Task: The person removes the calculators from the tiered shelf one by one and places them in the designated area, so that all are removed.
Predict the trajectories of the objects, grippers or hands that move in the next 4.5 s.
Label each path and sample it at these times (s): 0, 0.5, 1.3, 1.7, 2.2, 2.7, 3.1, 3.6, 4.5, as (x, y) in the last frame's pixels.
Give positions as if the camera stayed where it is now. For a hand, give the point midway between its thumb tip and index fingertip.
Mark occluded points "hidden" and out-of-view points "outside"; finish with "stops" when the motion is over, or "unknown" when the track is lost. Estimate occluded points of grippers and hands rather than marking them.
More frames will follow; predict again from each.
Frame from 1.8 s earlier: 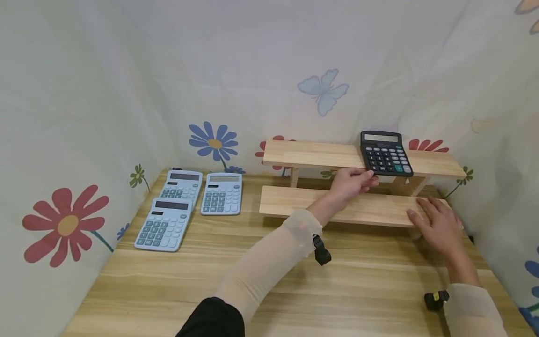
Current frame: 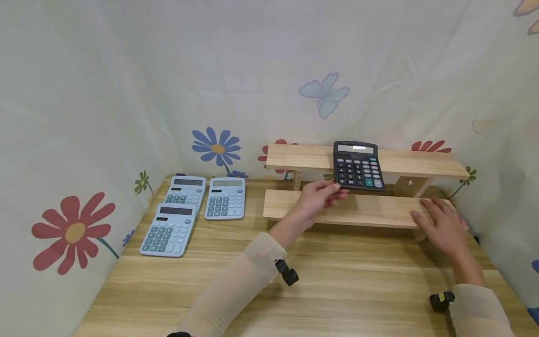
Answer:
black calculator: (358, 166) (358, 167) (360, 165) (355, 172) (330, 188) (291, 193) (259, 202) (230, 215) (225, 227)
left hand: (334, 183) (334, 182) (346, 173) (339, 179) (313, 196) (275, 199) (243, 207) (216, 218) (212, 232)

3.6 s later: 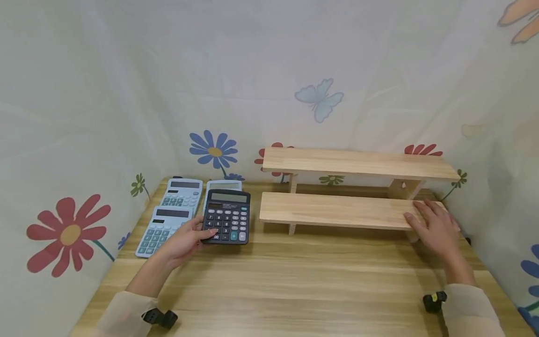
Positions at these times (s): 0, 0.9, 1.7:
black calculator: (227, 217) (221, 229) (215, 230)
left hand: (212, 220) (209, 234) (197, 233)

